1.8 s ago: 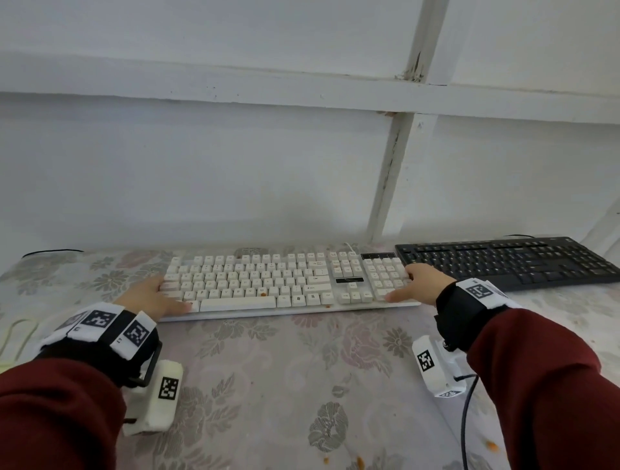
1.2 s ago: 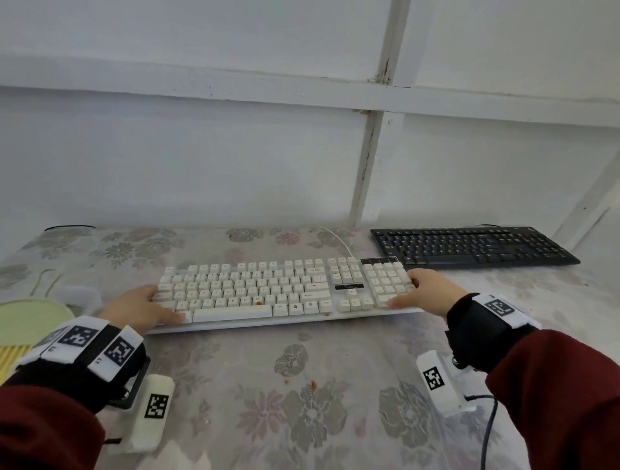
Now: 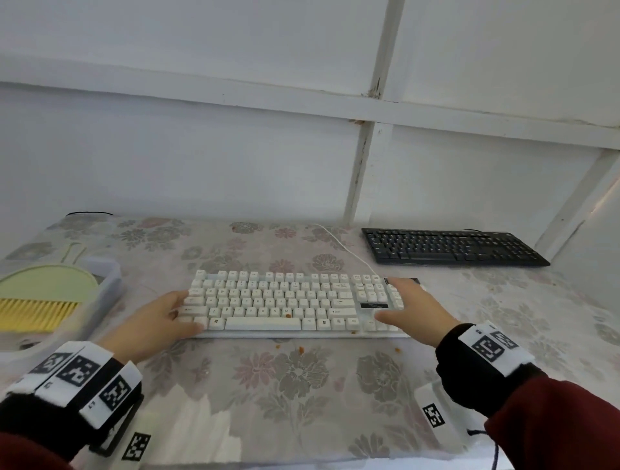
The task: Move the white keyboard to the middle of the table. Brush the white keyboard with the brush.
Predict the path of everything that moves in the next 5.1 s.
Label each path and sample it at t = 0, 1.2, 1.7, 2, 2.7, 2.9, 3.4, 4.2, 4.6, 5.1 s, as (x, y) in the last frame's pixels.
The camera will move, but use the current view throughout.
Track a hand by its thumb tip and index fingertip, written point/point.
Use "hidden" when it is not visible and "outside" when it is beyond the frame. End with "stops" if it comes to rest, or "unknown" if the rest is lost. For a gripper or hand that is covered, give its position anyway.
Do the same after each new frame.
white keyboard: (298, 304) (276, 300) (276, 300) (276, 300) (321, 303) (318, 304) (315, 302) stops
green hand brush with yellow bristles: (41, 294) (104, 306) (213, 246) (335, 272) (431, 297) (421, 296) (424, 297) (500, 284) (496, 290) (473, 275)
left hand: (204, 329)/(192, 295) outside (32, 313)/(39, 228) (178, 310)/(178, 240) (235, 330)/(201, 268) (225, 332)/(195, 273) (213, 341)/(189, 265) (198, 349)/(202, 271) (202, 341)/(196, 259) (203, 344)/(200, 256)
right hand: (374, 309)/(381, 279) (63, 263)/(74, 272) (192, 228)/(199, 219) (342, 255)/(345, 238) (454, 282)/(457, 278) (445, 282)/(448, 278) (444, 281)/(450, 279) (525, 265)/(526, 262) (519, 259)/(513, 253) (501, 257)/(489, 239)

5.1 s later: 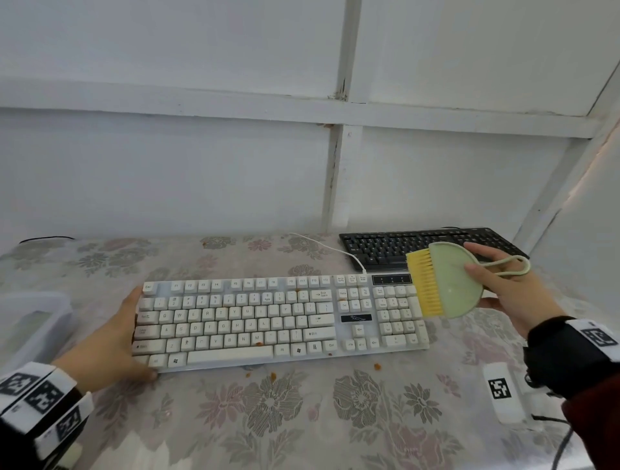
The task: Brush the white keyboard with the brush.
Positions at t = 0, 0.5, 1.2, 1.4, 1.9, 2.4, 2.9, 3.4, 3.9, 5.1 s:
green hand brush with yellow bristles: (448, 280) (457, 320) (463, 314) (461, 279) (462, 325) (431, 298) (435, 287) (446, 325) (438, 339) (420, 299)
right hand: (471, 264)/(461, 243) (469, 308)/(464, 288) (477, 298)/(462, 273) (474, 272)/(466, 240) (470, 309)/(456, 288) (442, 290)/(428, 261) (446, 280)/(430, 250) (454, 311)/(434, 282) (444, 330)/(427, 300) (429, 284)/(415, 258)

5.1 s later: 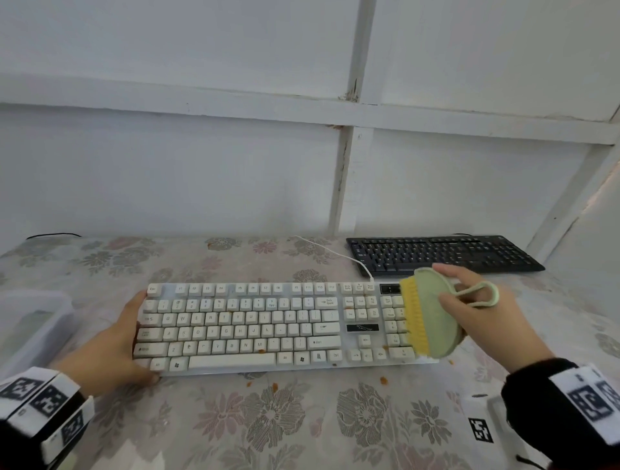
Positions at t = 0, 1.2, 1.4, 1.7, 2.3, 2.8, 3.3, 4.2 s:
green hand brush with yellow bristles: (431, 312) (421, 301) (420, 324) (431, 334) (430, 324) (432, 350) (404, 339) (411, 317)
right hand: (441, 297)/(426, 269) (432, 288)/(419, 256) (428, 306)/(414, 280) (442, 315)/(423, 286) (441, 306)/(425, 279) (439, 325)/(419, 299) (411, 320)/(392, 295) (421, 295)/(402, 267)

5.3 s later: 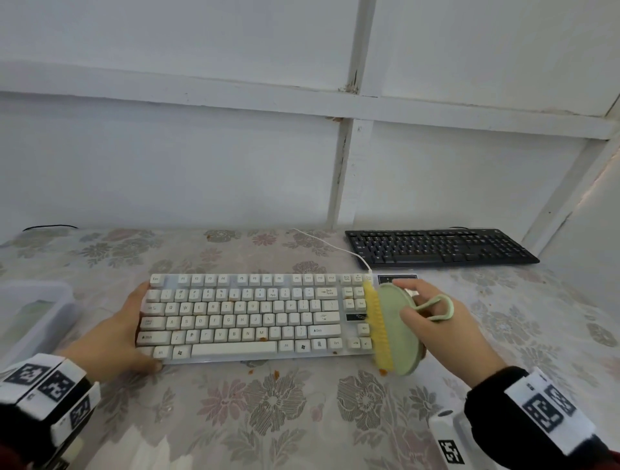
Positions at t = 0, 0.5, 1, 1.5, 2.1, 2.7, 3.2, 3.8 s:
green hand brush with yellow bristles: (394, 327) (388, 298) (404, 303) (393, 339) (382, 291) (390, 349) (375, 322) (377, 334)
right hand: (404, 310)/(386, 289) (399, 281)/(384, 254) (419, 282)/(404, 257) (400, 315)/(382, 297) (397, 270)/(385, 244) (398, 321)/(377, 299) (382, 306)/(367, 284) (381, 314)/(364, 293)

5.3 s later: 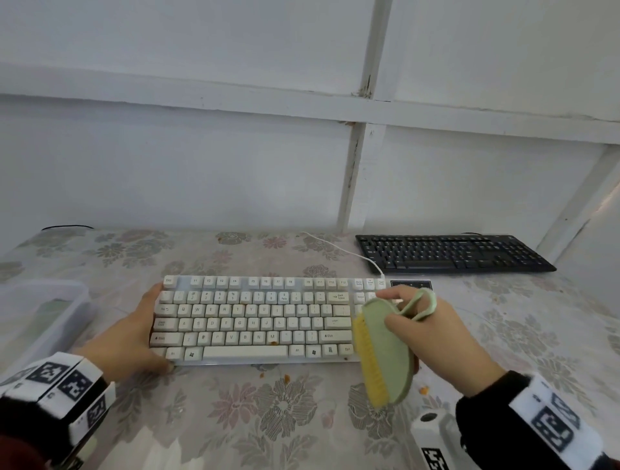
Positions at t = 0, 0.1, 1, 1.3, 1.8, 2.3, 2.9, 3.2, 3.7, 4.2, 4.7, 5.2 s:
green hand brush with yellow bristles: (385, 351) (390, 320) (384, 288) (356, 301) (366, 299) (348, 323) (359, 289) (357, 337) (347, 280) (343, 357) (338, 308) (346, 302)
right hand: (388, 314)/(370, 295) (399, 292)/(381, 272) (397, 265)/(389, 239) (365, 275)/(352, 258) (370, 270)/(355, 248) (353, 303)/(340, 282) (372, 272)/(358, 245) (362, 329)/(348, 305) (357, 265)/(346, 237) (345, 333)/(330, 311) (344, 290)/(335, 269) (356, 279)/(344, 258)

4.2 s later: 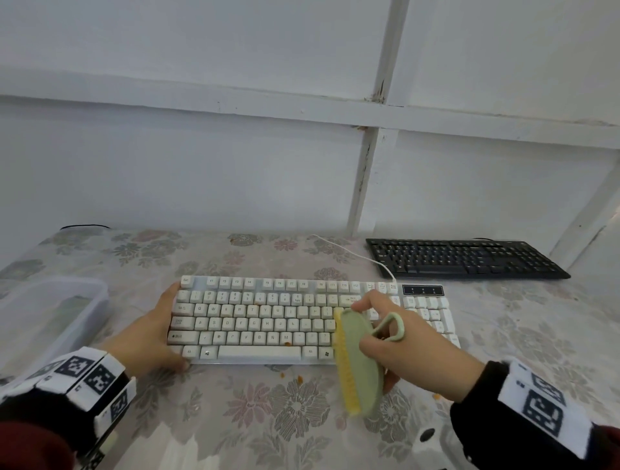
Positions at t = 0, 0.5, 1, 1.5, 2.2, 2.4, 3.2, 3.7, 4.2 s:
green hand brush with yellow bristles: (358, 360) (353, 311) (362, 305) (351, 309) (336, 363) (336, 291) (332, 288) (334, 347) (309, 305)
right hand: (360, 335)/(346, 313) (359, 293)/(350, 272) (371, 283)/(360, 261) (361, 288)/(348, 266) (336, 328)/(326, 312) (346, 270)/(341, 252) (341, 264)/(335, 248) (332, 313)/(321, 296) (315, 281)/(308, 264)

